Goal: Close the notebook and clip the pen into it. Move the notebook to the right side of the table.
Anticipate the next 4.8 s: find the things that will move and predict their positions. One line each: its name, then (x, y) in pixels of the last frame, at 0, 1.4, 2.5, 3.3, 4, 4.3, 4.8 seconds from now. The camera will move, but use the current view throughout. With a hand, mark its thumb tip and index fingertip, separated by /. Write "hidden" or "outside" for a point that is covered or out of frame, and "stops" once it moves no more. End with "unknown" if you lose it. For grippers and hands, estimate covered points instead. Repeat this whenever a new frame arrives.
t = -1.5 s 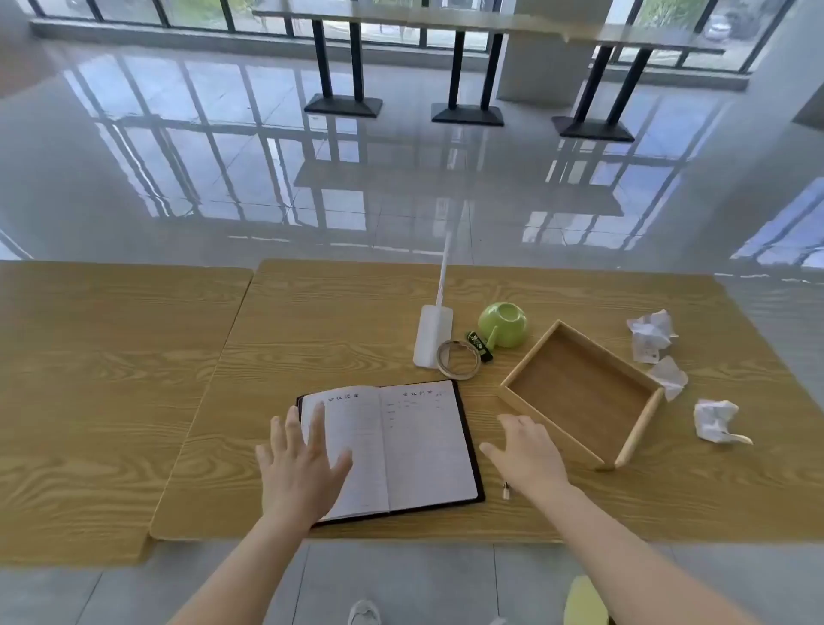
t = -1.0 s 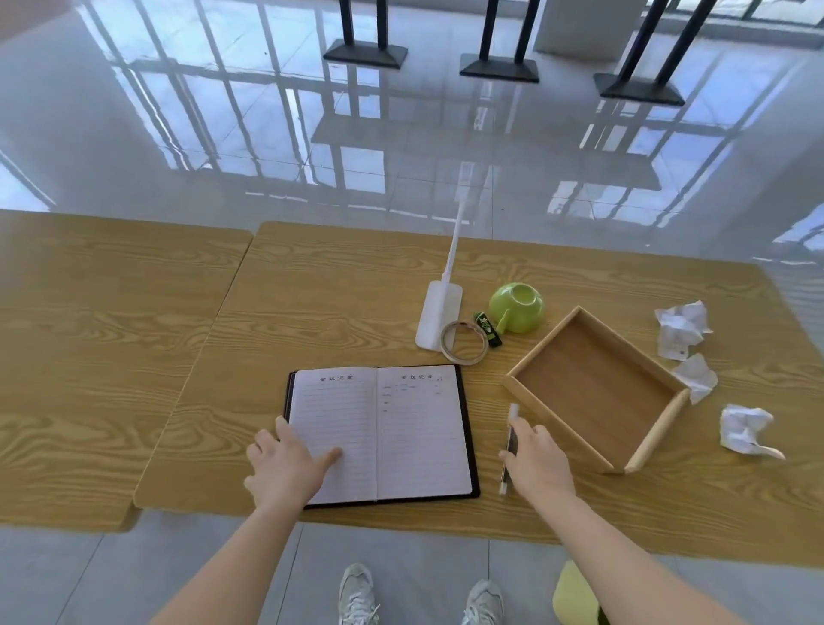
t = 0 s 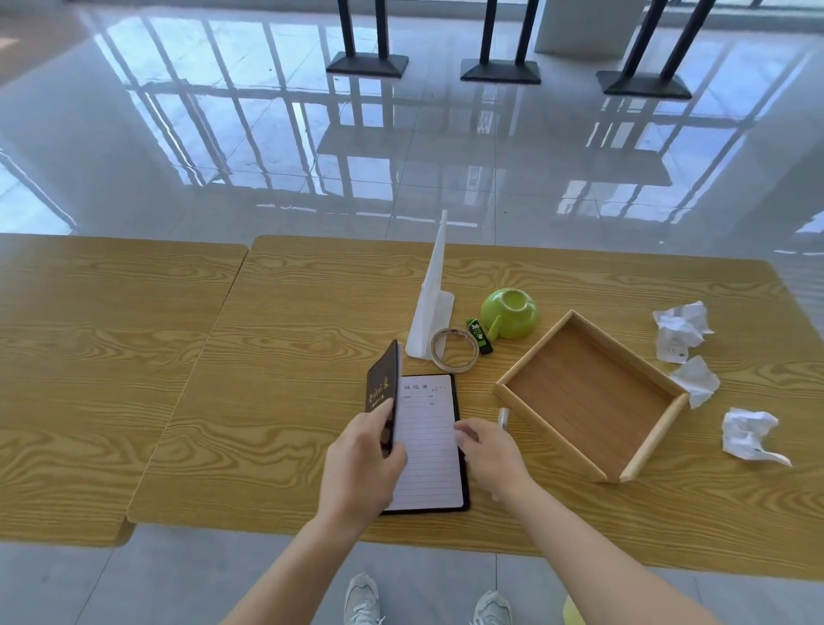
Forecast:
black notebook: (412, 438) (418, 439) (414, 440) (392, 442) (415, 434) (418, 437) (418, 442)
black and white pen: (502, 420) (502, 420) (492, 450) (373, 443) hidden hidden hidden
left hand: (400, 438)/(390, 393) (471, 451)/(436, 414) (387, 427)/(399, 397) (342, 437)/(367, 419) (450, 442)/(432, 406) (452, 466)/(450, 441) (401, 451)/(373, 430)
right hand: (458, 430)/(453, 421) (494, 432)/(510, 436) (481, 438)/(482, 438) (396, 449)/(374, 435) (477, 424)/(467, 439) (460, 427)/(461, 446) (445, 453)/(464, 437)

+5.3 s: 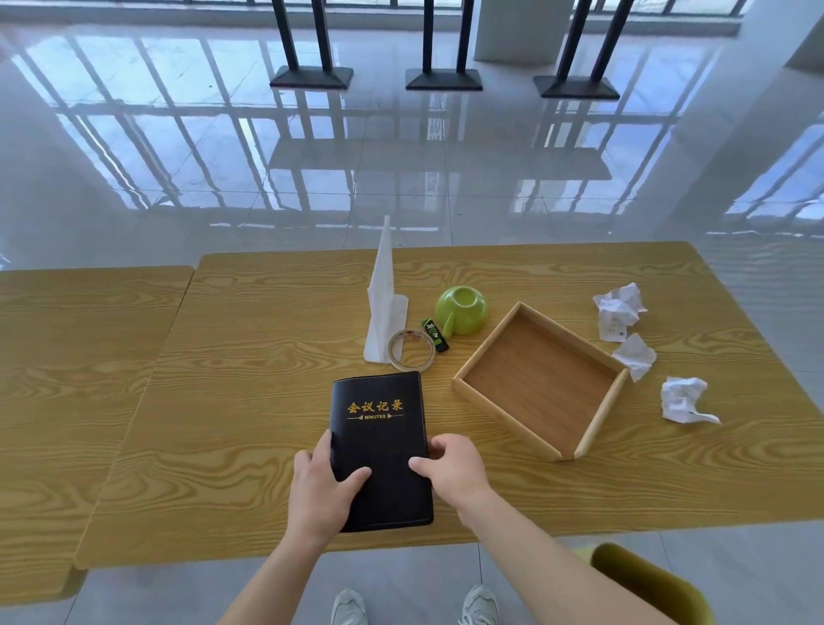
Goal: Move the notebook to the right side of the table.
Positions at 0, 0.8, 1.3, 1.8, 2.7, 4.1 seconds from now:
black notebook: (381, 451) (511, 414) (598, 383) (705, 351) (726, 334) (701, 300)
left hand: (368, 466)/(335, 429) (498, 421)/(463, 376) (583, 382)/(560, 335) (693, 348)/(673, 318) (724, 339)/(699, 321) (726, 350)/(716, 306)
right hand: (411, 461)/(413, 460) (544, 428)/(548, 426) (627, 408)/(630, 403) (735, 374)/(739, 372) (761, 345)/(755, 346) (734, 331)/(729, 306)

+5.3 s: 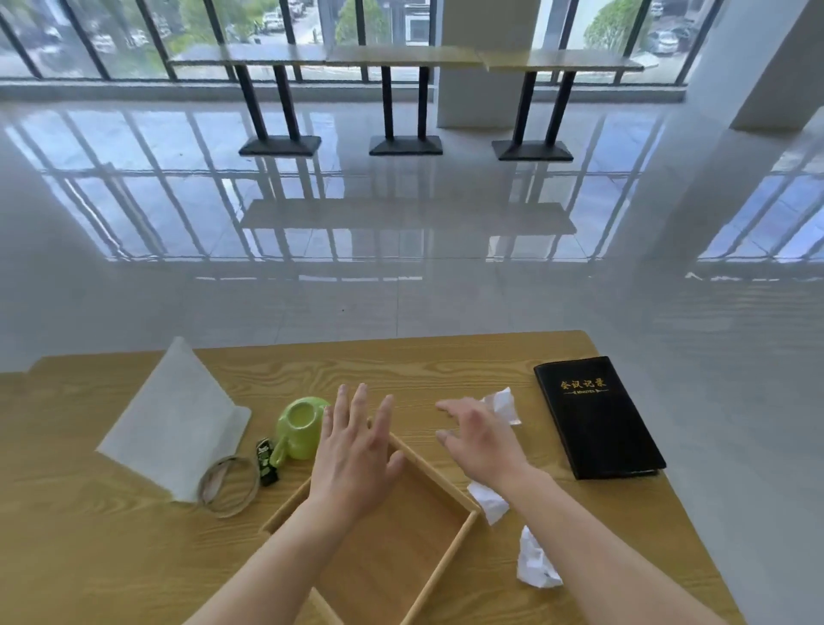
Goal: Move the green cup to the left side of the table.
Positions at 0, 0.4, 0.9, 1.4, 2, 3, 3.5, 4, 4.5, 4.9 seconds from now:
green cup: (303, 427) (303, 427) (304, 429) (304, 423) (318, 417) (309, 416) (253, 465) (107, 574) outside outside
left hand: (403, 444)/(387, 389) (275, 481)/(262, 428) (285, 455)/(274, 442) (276, 438)/(267, 445) (272, 432)/(284, 446) (276, 442)/(276, 444) (209, 516)/(208, 515) outside outside outside
right hand: (438, 428)/(438, 397) (339, 442)/(339, 417) (305, 446)/(294, 389) (301, 433)/(299, 382) (329, 385)/(313, 385) (324, 392)/(321, 393) (274, 440)/(270, 438) (132, 543)/(137, 537) outside outside

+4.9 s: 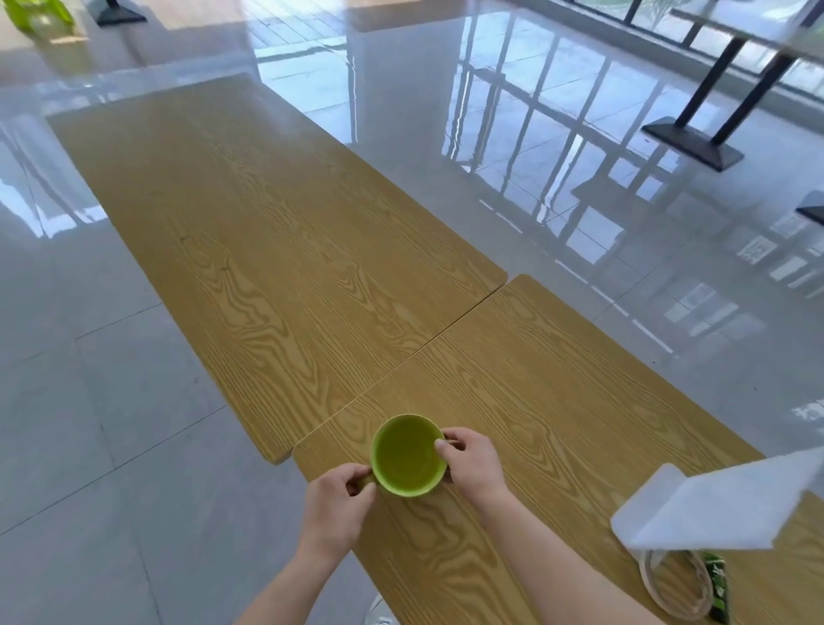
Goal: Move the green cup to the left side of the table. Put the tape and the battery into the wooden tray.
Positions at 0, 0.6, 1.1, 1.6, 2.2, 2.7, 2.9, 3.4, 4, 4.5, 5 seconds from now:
green cup: (408, 455) (393, 419) (390, 405) (384, 399) stops
wooden tray: outside outside outside outside outside outside outside outside outside outside (692, 525)
roll of tape: (676, 581) (676, 581) (676, 581) (676, 581) (676, 581) (676, 581) (676, 581) (676, 581) (676, 581) (636, 531) (583, 443)
black and green battery: (717, 588) (717, 588) (717, 588) (717, 588) (717, 588) (717, 588) (717, 588) (717, 588) (717, 588) (685, 522) (627, 431)
white sign stand: (715, 509) (715, 509) (715, 509) (715, 509) (715, 509) (715, 509) (715, 509) (724, 512) (732, 517) (713, 489) (636, 382)
left hand: (375, 487)/(380, 479) (363, 450)/(359, 437) (360, 436)/(357, 424) (360, 465)/(333, 436) (501, 535)/(486, 483) (726, 600)/(690, 517) (773, 566)/(729, 492) (763, 554)/(786, 529) (794, 552)/(803, 508) (727, 494)/(774, 495) (634, 370)/(685, 374)
right hand: (441, 440)/(433, 438) (415, 500)/(440, 434) (415, 501)/(439, 436) (418, 501)/(441, 436) (528, 543)/(543, 501) outside outside outside (710, 617)/outside (659, 574)/(669, 577) (605, 474)/(614, 477)

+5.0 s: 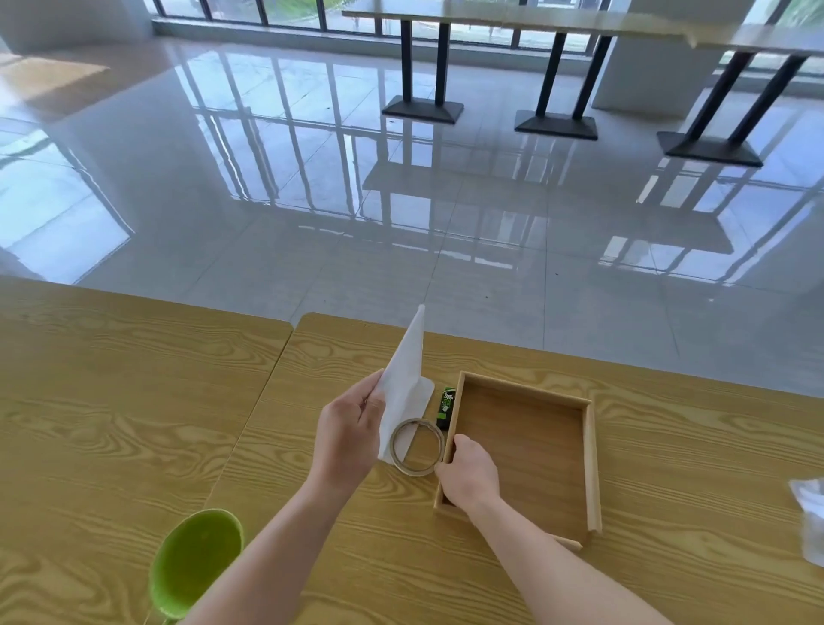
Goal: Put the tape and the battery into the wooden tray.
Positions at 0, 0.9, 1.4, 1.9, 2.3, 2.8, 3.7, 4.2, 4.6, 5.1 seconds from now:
wooden tray: (521, 455) (455, 410) (450, 418) stops
roll of tape: (416, 447) (355, 412) (337, 399) (337, 399) (337, 399) (337, 399) (315, 383) (322, 387) (327, 383) (348, 372)
black and green battery: (445, 408) (382, 375) (375, 376) (375, 376) (375, 376) (375, 376) (375, 376) (377, 385) (375, 384) (402, 373)
white sign stand: (403, 383) (328, 352) (322, 350) (308, 345) (287, 335) stops
left hand: (379, 387)/(407, 373) (295, 348)/(312, 332) (285, 357)/(289, 347) (270, 352)/(276, 347) (243, 338)/(246, 332) (239, 333)/(240, 326) (327, 402)/(329, 386) (318, 406)/(329, 407) (323, 418)/(332, 415) (345, 403)/(351, 407)
right hand: (443, 463)/(449, 462) (372, 421)/(384, 412) (319, 268)/(343, 253) (301, 276)/(306, 272) (279, 266)/(283, 265) (274, 262)/(276, 260) (355, 362)/(362, 341) (370, 390)/(377, 364) (372, 386)/(377, 367) (390, 381)/(403, 362)

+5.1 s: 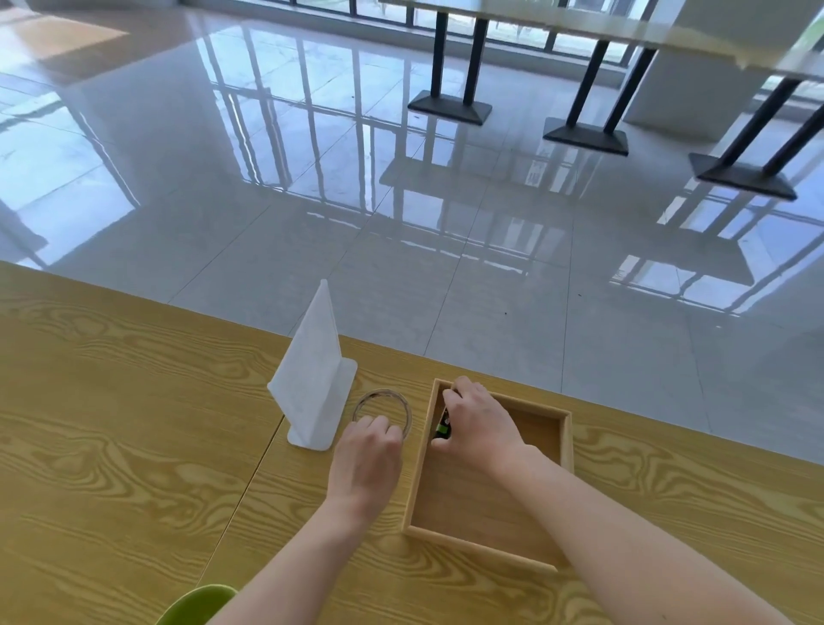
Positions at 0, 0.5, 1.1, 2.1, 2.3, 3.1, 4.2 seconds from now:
wooden tray: (489, 473) (489, 473) (489, 473) (489, 473) (489, 473) (489, 473) (449, 454)
roll of tape: (381, 416) (383, 427) (433, 430) (481, 440) (479, 430) stops
black and green battery: (444, 424) (453, 445) (444, 416) stops
left hand: (380, 460)/(388, 467) (383, 480)/(393, 485) (436, 482)/(441, 489) (439, 434)/(437, 433) (438, 427)/(437, 426) (430, 474)/(415, 437) (374, 470)/(371, 430)
right hand: (432, 435)/(447, 412) (449, 461)/(451, 414) (458, 427)/(456, 441) (473, 465)/(500, 431) (472, 452)/(503, 415) (546, 477)/(558, 446) (517, 488)/(522, 476)

